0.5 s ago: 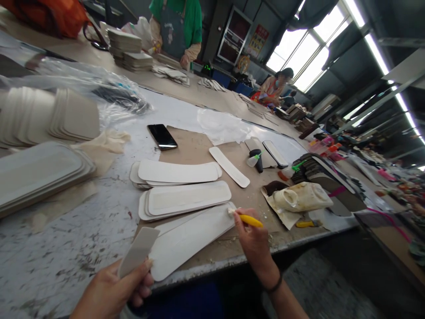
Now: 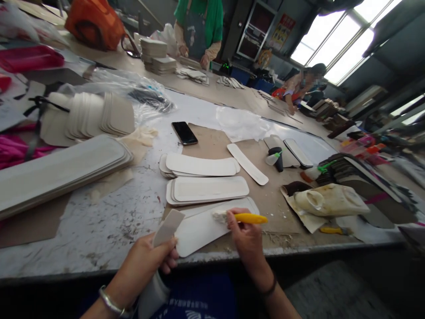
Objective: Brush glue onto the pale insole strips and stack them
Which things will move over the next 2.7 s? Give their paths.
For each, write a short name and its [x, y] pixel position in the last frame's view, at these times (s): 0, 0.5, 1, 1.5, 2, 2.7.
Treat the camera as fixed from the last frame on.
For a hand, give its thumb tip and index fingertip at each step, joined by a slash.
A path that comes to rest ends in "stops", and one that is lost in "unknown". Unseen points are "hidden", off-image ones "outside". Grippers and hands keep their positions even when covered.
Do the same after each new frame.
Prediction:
yellow-handled glue brush: [241, 218] [278, 211] [214, 231] [218, 236] [270, 220] [188, 224]
bunch of thin translucent strips: [167, 230] [154, 230] [183, 247] [176, 246] [167, 266] [160, 226]
thin translucent strip: hidden hidden hidden [197, 236] [241, 273] [224, 242]
left hand: [182, 237]/[176, 251] [173, 233]/[164, 243] [205, 256]/[198, 277] [201, 253]/[196, 257] [185, 269]/[179, 279] [180, 228]/[170, 251]
right hand: [230, 214]/[229, 215] [263, 208]/[259, 207] [191, 237]/[198, 246] [197, 238]/[200, 246] [244, 223]/[248, 231] [189, 234]/[194, 230]

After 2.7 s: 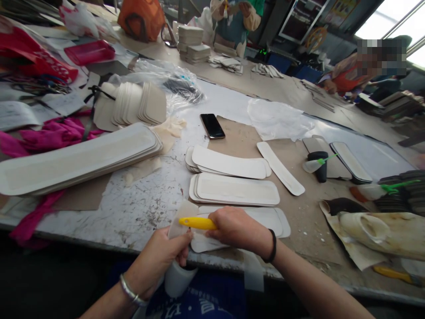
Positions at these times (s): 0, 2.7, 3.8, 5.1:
yellow-handled glue brush: [207, 224] [289, 222] [306, 246] [300, 249]
bunch of thin translucent strips: [181, 222] [185, 226] [166, 221] [165, 220]
pale insole board: [236, 230] [236, 230] [234, 240] [232, 236]
thin translucent strip: [244, 254] [231, 236] stops
left hand: [200, 230]/[188, 251] [205, 236]/[183, 262] [194, 229]/[187, 233] [189, 224]/[186, 224]
right hand: [207, 235]/[212, 231] [283, 219]/[281, 226] [284, 233]/[288, 249] [285, 233]/[285, 251]

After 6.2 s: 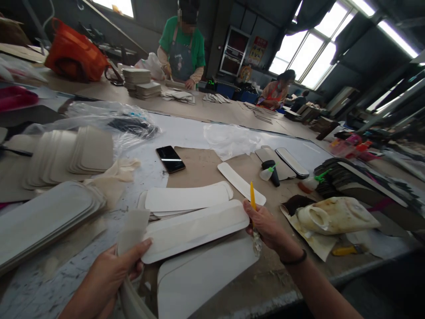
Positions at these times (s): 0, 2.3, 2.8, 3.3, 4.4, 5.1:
yellow-handled glue brush: [254, 209] [361, 215] [332, 209] [359, 223] [218, 280] [228, 274]
bunch of thin translucent strips: [131, 236] hidden hidden [156, 291] [146, 291] [148, 291]
right hand: [242, 201]/[244, 217] [354, 207]/[345, 213] [318, 204]/[325, 214] [341, 215]/[358, 236] [206, 275]/[214, 270] [216, 266]/[224, 265]

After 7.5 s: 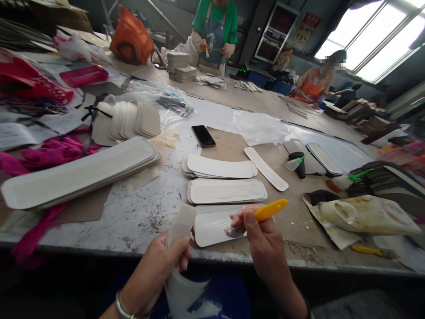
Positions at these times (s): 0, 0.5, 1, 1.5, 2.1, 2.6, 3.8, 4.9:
yellow-handled glue brush: [259, 215] [233, 216] [270, 216] [227, 230] [234, 233] [240, 233] [217, 217] [267, 214]
bunch of thin translucent strips: [181, 228] [187, 227] [186, 232] [192, 242] [196, 237] [191, 238] [175, 228] [189, 220]
thin translucent strip: hidden hidden hidden hidden hidden [217, 230] [238, 241] [229, 230]
left hand: [194, 232]/[189, 250] [200, 235]/[194, 246] [202, 236]/[193, 251] [209, 241]/[208, 257] [220, 238]/[212, 238] [220, 237]/[209, 229] [200, 222]/[191, 235] [203, 227]/[193, 248]
right hand: [245, 212]/[239, 218] [229, 210]/[225, 214] [253, 212]/[252, 214] [213, 227]/[216, 241] [219, 227]/[220, 238] [222, 227]/[222, 237] [212, 224]/[218, 228] [265, 217]/[266, 218]

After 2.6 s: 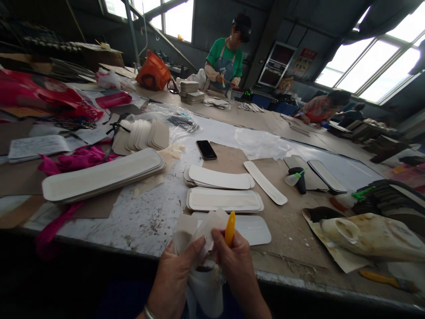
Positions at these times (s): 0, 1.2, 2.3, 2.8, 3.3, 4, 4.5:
yellow-handled glue brush: [229, 236] [212, 224] [263, 226] [263, 227] [281, 231] [280, 239] [278, 223]
bunch of thin translucent strips: [185, 236] [171, 228] [185, 224] [184, 224] [183, 225] [173, 235] hidden
pale insole board: [237, 230] [237, 230] [237, 230] [237, 230] [237, 230] [223, 238] [218, 219]
thin translucent strip: [209, 232] [230, 247] [225, 237] [220, 239] [226, 234] [223, 238] [218, 218]
left hand: [210, 235]/[202, 231] [195, 225]/[186, 238] [198, 231]/[187, 250] unknown
right hand: [213, 228]/[214, 239] [207, 231]/[212, 235] [261, 229]/[262, 231] [262, 231]/[262, 232] [275, 228]/[273, 237] [269, 233]/[270, 242] [263, 212]/[266, 222]

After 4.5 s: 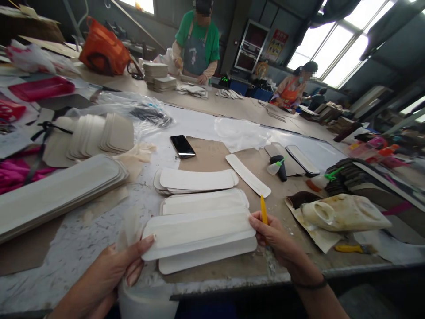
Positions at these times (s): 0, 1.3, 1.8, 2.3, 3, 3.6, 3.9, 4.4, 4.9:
yellow-handled glue brush: [266, 226] [229, 241] [271, 232] [233, 247] [239, 282] [197, 268] [207, 270] [256, 264] [192, 252]
bunch of thin translucent strips: hidden [146, 257] [147, 258] [146, 258] [148, 259] [162, 273] [164, 278] [160, 301] [143, 255]
pale insole board: [199, 235] [199, 205] stops
thin translucent strip: [199, 233] [199, 205] stops
thin translucent strip: hidden hidden hidden hidden hidden hidden [184, 260] [212, 282] [208, 284]
right hand: [249, 216]/[252, 225] [211, 240]/[218, 240] [251, 227]/[258, 230] [220, 241]/[220, 241] [229, 266]/[223, 263] [170, 273]/[172, 278] [183, 266]/[186, 286] [240, 244]/[235, 243] [184, 266]/[195, 271]

